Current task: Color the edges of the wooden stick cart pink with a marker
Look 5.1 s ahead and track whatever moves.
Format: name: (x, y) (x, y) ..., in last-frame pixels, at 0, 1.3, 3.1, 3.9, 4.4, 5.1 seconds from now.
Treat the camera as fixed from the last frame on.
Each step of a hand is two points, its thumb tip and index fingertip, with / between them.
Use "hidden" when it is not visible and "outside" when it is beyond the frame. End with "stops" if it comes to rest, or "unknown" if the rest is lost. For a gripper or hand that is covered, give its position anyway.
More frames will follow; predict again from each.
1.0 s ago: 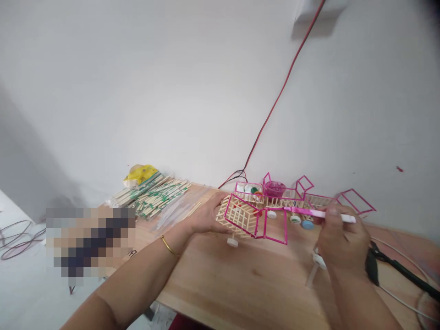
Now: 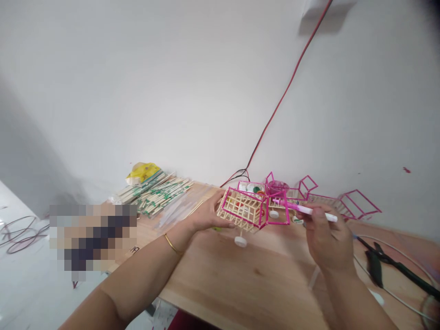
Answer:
wooden stick cart with pink edges: (242, 210) (236, 195) (248, 214) (248, 216) (248, 217) (245, 213)
pink and white marker: (311, 212) (303, 220) hidden (287, 216) (289, 218) (285, 221)
left hand: (237, 229)/(236, 195) (236, 213)/(229, 190) (240, 246)/(238, 192) (246, 245)/(244, 196) (244, 244)/(243, 196) (240, 239)/(236, 190)
right hand: (314, 209)/(306, 208) (311, 230)/(298, 219) unknown

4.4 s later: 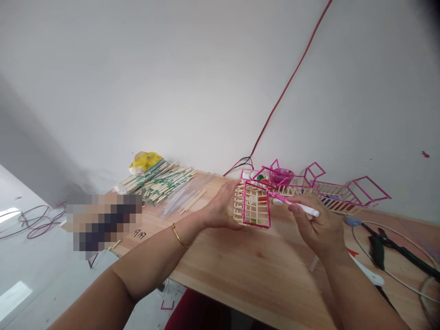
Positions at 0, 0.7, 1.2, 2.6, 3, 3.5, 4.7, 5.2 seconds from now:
wooden stick cart with pink edges: (252, 204) (249, 199) (247, 193) (245, 190) (244, 190) (243, 189) (243, 188) (248, 196)
pink and white marker: (294, 204) (291, 207) (287, 207) (286, 210) (289, 214) (290, 217) (281, 219) (270, 225)
left hand: (248, 229)/(247, 182) (244, 225)/(239, 177) (243, 221)/(235, 173) (245, 215)/(238, 173) (244, 215)/(235, 174) (240, 214)/(231, 171) (242, 214)/(231, 171) (243, 224)/(236, 176)
right hand: (291, 205)/(285, 201) (288, 207)/(283, 203) (283, 210)/(278, 204) (285, 212)/(279, 208) (287, 214)/(280, 211) (289, 215)/(282, 217) (277, 220)/(270, 217) (271, 228)/(263, 223)

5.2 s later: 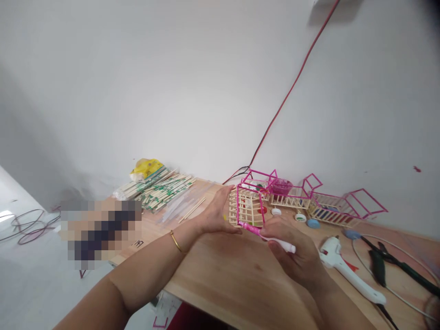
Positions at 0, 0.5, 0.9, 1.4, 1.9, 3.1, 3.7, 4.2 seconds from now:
wooden stick cart with pink edges: (247, 206) (253, 219) (253, 219) (252, 218) (252, 219) (255, 226) stops
pink and white marker: (268, 237) (276, 229) (275, 231) (275, 234) (272, 239) (276, 226) (277, 220) (279, 224)
left hand: (241, 235)/(236, 186) (243, 249)/(245, 194) (243, 248)/(245, 195) (246, 247)/(248, 195) (245, 246)/(246, 195) (242, 254)/(246, 197) stops
right hand: (269, 241)/(261, 235) (277, 231)/(269, 226) (274, 233)/(267, 228) (275, 237)/(267, 231) (273, 240)/(265, 236) (278, 230)/(270, 223) (277, 227)/(270, 214) (281, 230)/(274, 219)

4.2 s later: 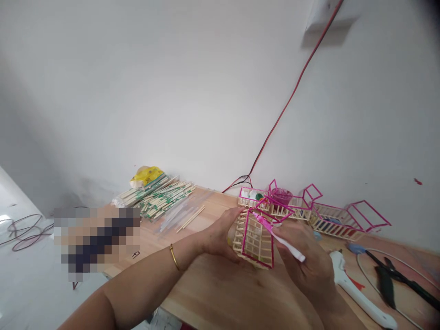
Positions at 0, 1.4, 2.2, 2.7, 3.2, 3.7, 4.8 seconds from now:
wooden stick cart with pink edges: (255, 237) (255, 233) (253, 230) (254, 231) (254, 233) (254, 234) (253, 223)
pink and white marker: (278, 237) (278, 232) (278, 233) (276, 233) (268, 236) (269, 239) (302, 239)
left hand: (242, 271)/(246, 210) (244, 268)/(245, 208) (245, 264)/(245, 205) (245, 264)/(244, 206) (252, 262)/(246, 206) (251, 263)/(245, 207) (249, 253)/(243, 200)
right hand: (280, 244)/(273, 232) (276, 237)/(271, 229) (276, 235)/(272, 226) (274, 236)/(269, 225) (267, 240)/(261, 231) (269, 241)/(263, 233) (297, 240)/(294, 233)

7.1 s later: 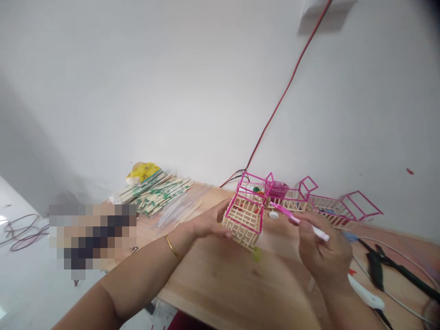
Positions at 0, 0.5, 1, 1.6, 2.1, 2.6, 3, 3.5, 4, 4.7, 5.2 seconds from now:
wooden stick cart with pink edges: (243, 219) (243, 221) (243, 221) (249, 230) (253, 236) (253, 235) (253, 236) (253, 236) (251, 232) stops
pink and white marker: (302, 222) (294, 221) (293, 223) (276, 220) (271, 224) (273, 223) (274, 224) (274, 224) (270, 233) (267, 241) (268, 243)
left hand: (234, 244)/(246, 199) (232, 244)/(246, 200) (233, 248)/(244, 198) (236, 261)/(245, 202) (239, 269)/(248, 205) (238, 268)/(249, 206) (238, 269)/(248, 205) (239, 269)/(249, 206) (237, 265)/(245, 204) stops
right hand: (300, 221)/(292, 216) (296, 220)/(288, 218) (292, 221)/(285, 218) (277, 227)/(273, 218) (270, 227)/(265, 220) (273, 227)/(269, 220) (271, 228)/(267, 219) (271, 228)/(266, 220) (270, 236)/(264, 229) (269, 245)/(261, 237) (269, 246)/(262, 239)

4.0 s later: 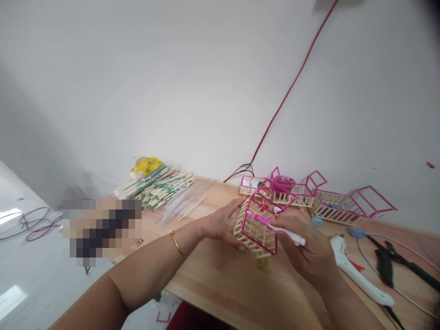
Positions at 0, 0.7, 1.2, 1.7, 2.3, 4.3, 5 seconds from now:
wooden stick cart with pink edges: (256, 226) (255, 224) (255, 223) (254, 221) (254, 221) hidden (252, 215)
pink and white marker: (277, 228) (274, 237) (275, 238) (276, 240) (277, 241) (309, 220) (300, 215)
right hand: (277, 231)/(270, 224) (276, 240)/(268, 232) (276, 242)/(269, 235) (276, 244)/(268, 237) (278, 242)/(271, 239) (310, 220)/(299, 216) (301, 215)/(292, 213)

